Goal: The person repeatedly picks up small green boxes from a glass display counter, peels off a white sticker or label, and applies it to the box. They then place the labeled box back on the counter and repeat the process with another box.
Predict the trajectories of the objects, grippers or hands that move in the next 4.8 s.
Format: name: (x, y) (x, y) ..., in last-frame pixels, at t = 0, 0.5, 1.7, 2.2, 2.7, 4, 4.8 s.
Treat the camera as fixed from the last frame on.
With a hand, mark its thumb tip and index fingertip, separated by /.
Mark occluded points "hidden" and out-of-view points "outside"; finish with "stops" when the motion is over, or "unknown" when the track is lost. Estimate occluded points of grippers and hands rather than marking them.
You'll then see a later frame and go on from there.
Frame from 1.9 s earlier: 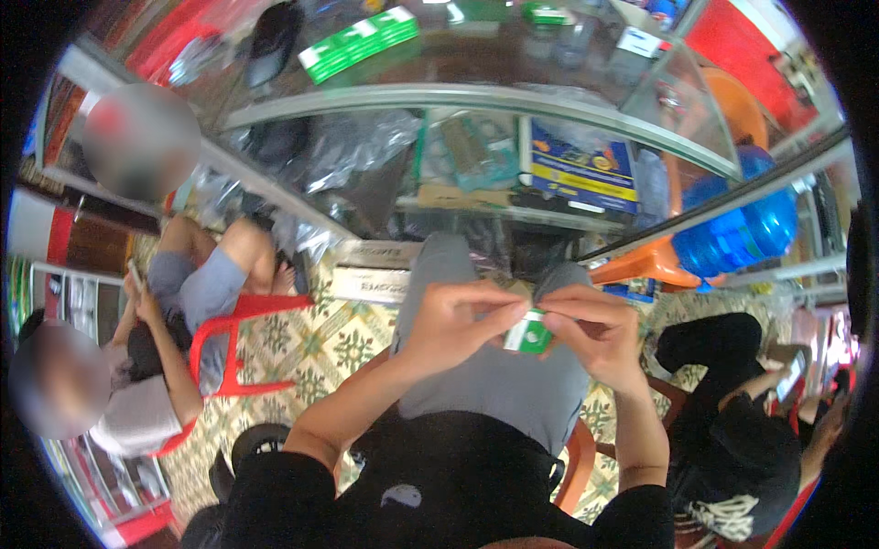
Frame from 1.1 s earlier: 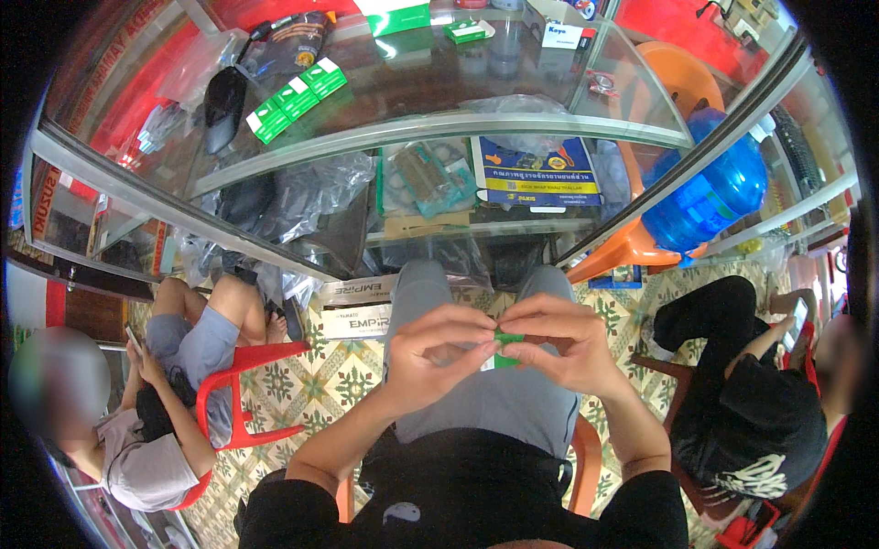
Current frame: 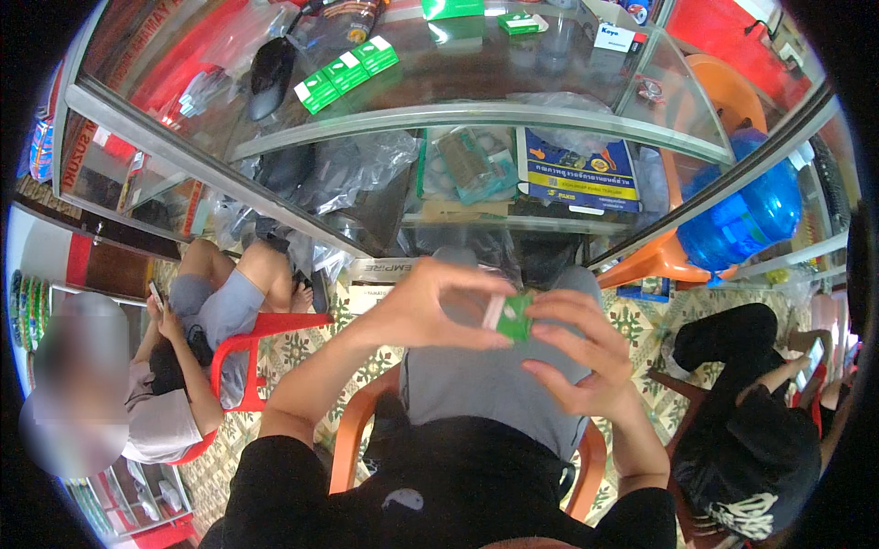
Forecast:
small green and white box: (508, 317) (345, 113) (327, 108) stops
small green and white box: (522, 23) (522, 23) (522, 23) (534, 20) (578, 244) (523, 266) (514, 268)
small bearing in red plastic wrapper: (650, 91) (650, 91) (650, 91) (650, 91) (650, 91) (650, 91) (626, 120)
left hand: (492, 343)/(508, 290) (346, 124)/(335, 101) (527, 64)/(512, 27) (537, 38)/(521, 13) (572, 273)/(576, 225) (513, 284)/(524, 253) (505, 290)/(506, 251)
right hand: (532, 361)/(533, 336) (556, 342)/(560, 328) (543, 353)/(547, 347) (558, 362)/(563, 355) (603, 268)/(610, 240) (602, 205)/(600, 191) (628, 124)/(628, 105)

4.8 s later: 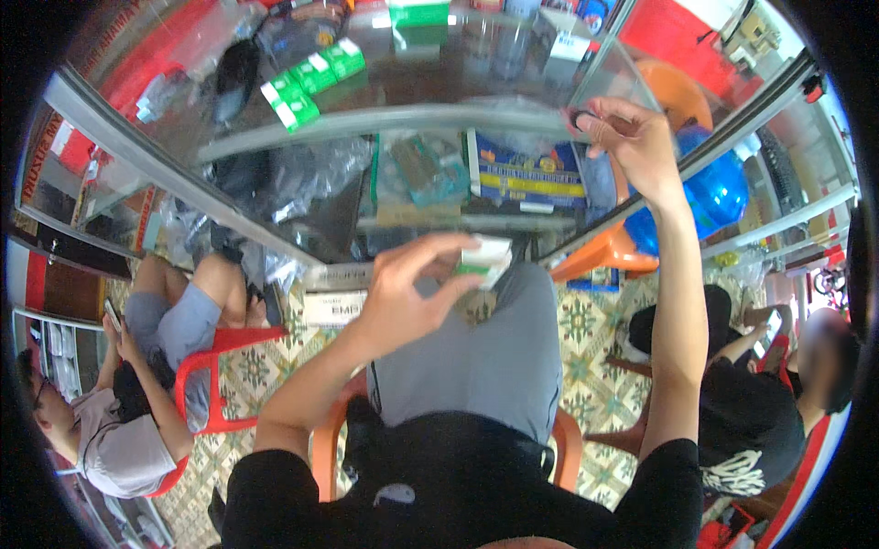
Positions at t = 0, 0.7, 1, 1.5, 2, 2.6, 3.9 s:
small green and white box: (482, 261) (488, 268) (485, 267) (481, 272) (483, 280) (487, 280) (491, 302)
small bearing in red plastic wrapper: (582, 122) (503, 252) (498, 255) (484, 266) hidden hidden hidden
left hand: (474, 283)/(473, 245) (483, 283)/(482, 241) (481, 285)/(476, 240) (479, 288)/(467, 247) (476, 295)/(469, 261) (482, 294)/(483, 268) (476, 296)/(480, 279)
right hand: (585, 126)/(584, 108) (516, 260)/(509, 242) (511, 263)/(504, 244) (504, 283)/(495, 263) (505, 294)/(498, 275) (510, 290)/(507, 269) (508, 299)/(500, 282)

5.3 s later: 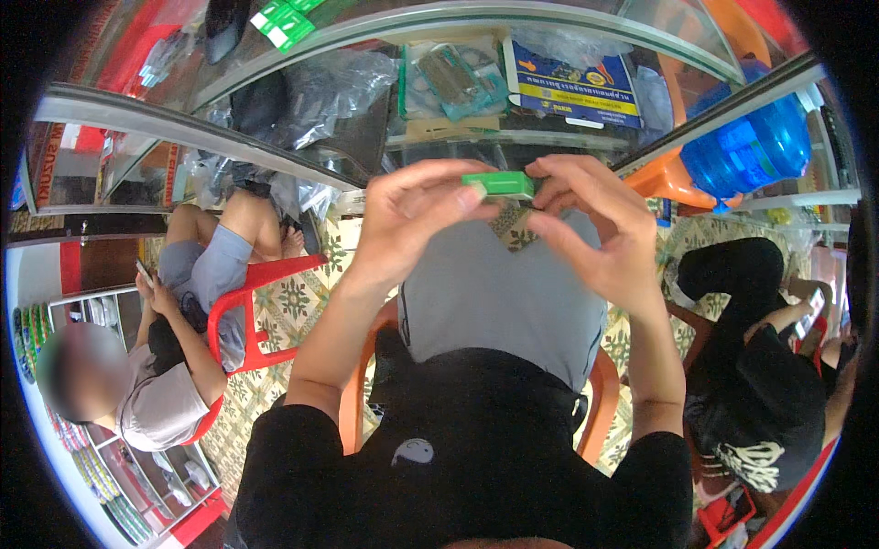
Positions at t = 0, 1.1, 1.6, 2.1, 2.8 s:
small green and white box: (497, 185) (295, 32) (287, 27) stops
left hand: (470, 194)/(483, 169) (308, 55)/(288, 32) (297, 42)/(282, 23) (420, 196)/(411, 193) (380, 204)/(377, 206)
right hand: (536, 219)/(536, 170) (542, 215)/(539, 176) (559, 214)/(553, 189) (551, 242)/(547, 229) (598, 237)/(597, 231)

